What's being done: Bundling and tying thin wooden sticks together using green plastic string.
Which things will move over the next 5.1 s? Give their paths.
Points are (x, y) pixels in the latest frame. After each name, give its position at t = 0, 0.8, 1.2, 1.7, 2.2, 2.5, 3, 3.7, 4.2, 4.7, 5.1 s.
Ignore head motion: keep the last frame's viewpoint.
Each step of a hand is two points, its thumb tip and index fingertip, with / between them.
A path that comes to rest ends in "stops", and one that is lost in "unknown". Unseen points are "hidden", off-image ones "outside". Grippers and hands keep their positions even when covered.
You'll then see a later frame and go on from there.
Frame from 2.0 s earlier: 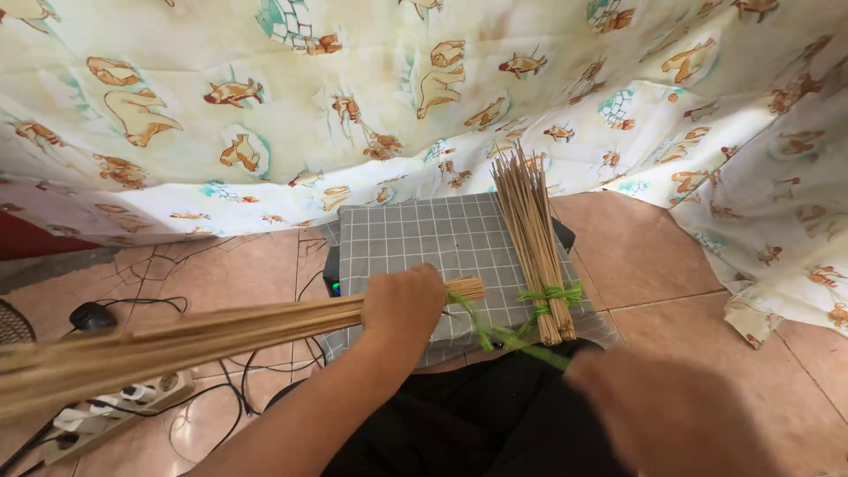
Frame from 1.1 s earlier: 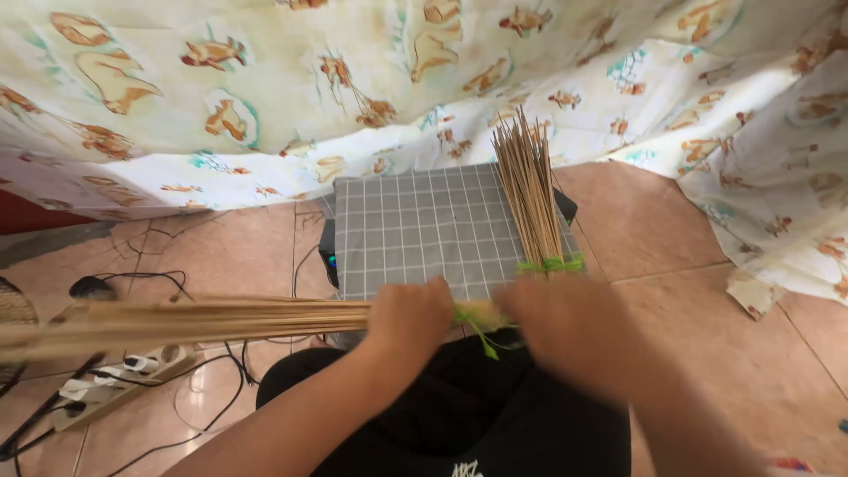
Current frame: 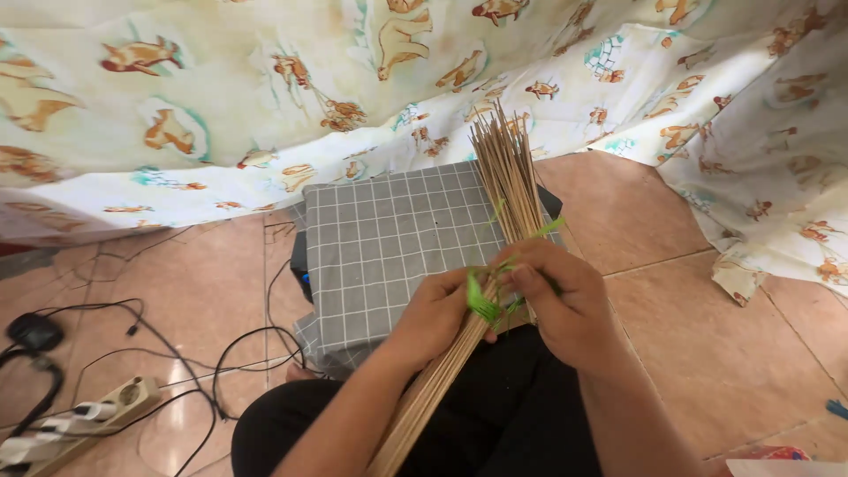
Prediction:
bundle of thin wooden sticks: (440, 375) (418, 363) (408, 377) (409, 368) (406, 371) (414, 369) stops
green plastic string: (488, 294) (443, 282) (425, 254) (442, 298) (430, 284) (446, 289) (453, 276) (444, 285) (444, 288) stops
left hand: (480, 279)/(493, 282) (403, 255)/(423, 271) (421, 261)/(429, 274) (433, 260)/(437, 251) (417, 263)/(424, 281) (436, 283)/(454, 283) (435, 279)/(444, 270) (433, 284)/(443, 290) (438, 288)/(447, 288) (399, 263)/(406, 246) (407, 262)/(421, 247)
right hand: (518, 263)/(497, 285) (522, 242)/(471, 242) (431, 275)/(419, 250) (424, 283)/(419, 286) (426, 303)/(420, 298) (451, 279)/(440, 274) (451, 259)/(442, 260) (454, 280)/(445, 270) (453, 281)/(457, 303) (462, 286)/(485, 315) (440, 311)/(428, 304)

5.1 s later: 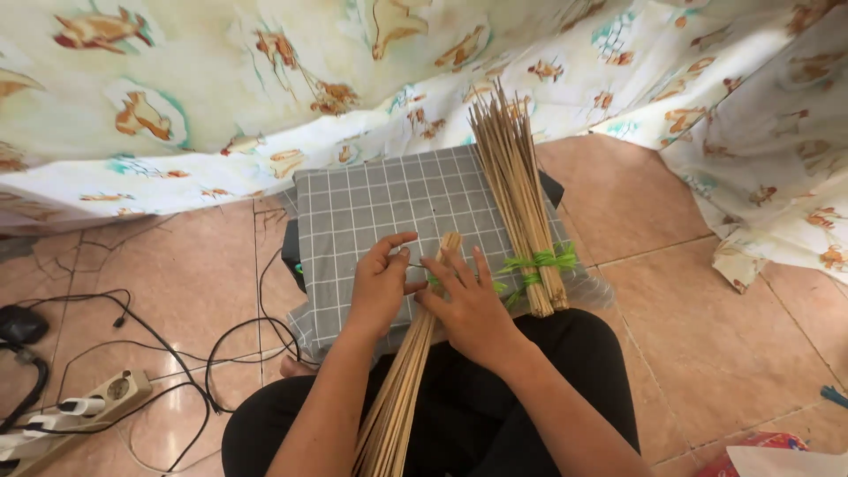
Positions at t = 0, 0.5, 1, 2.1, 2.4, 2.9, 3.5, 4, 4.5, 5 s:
bundle of thin wooden sticks: (411, 364) (517, 275) (611, 211) (538, 197) (532, 192) stops
green plastic string: (437, 282) (589, 263) hidden (559, 235) (556, 237) (550, 242) (558, 255) stops
left hand: (403, 250)/(417, 235) (309, 275)/(305, 272) (337, 272)/(334, 275) (347, 279)/(345, 279) (349, 273)/(346, 277) (350, 272)/(349, 278) (361, 296)/(377, 269) (408, 359)/(415, 352) (426, 363)/(423, 363) (430, 360)/(426, 364)
right hand: (438, 301)/(425, 294) (621, 300)/(626, 276) (598, 269)/(621, 244) (551, 236)/(553, 215) (550, 235)/(557, 222) (538, 230)/(553, 226) (460, 334)/(474, 291) (414, 372)/(406, 346) (413, 386)/(400, 377) (410, 380)/(400, 370)

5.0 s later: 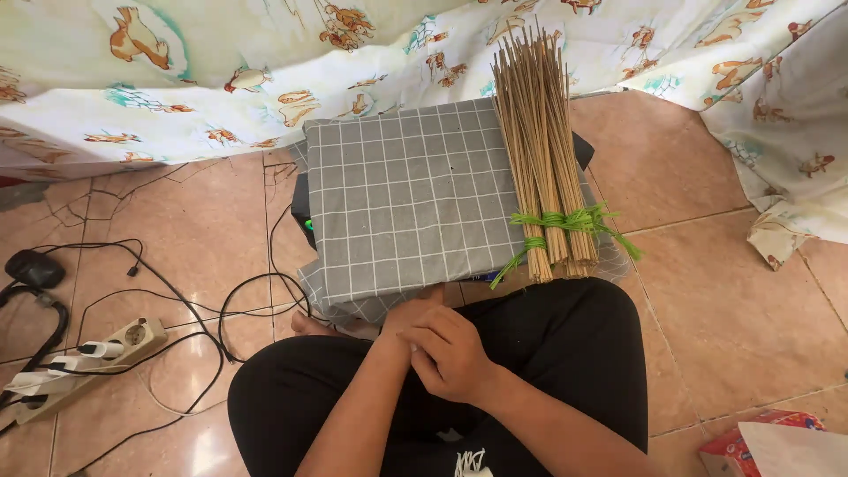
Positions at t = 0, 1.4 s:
left hand: (435, 325)/(430, 329) (437, 282)/(430, 273)
right hand: (412, 346)/(402, 335) (579, 200)/(605, 167)

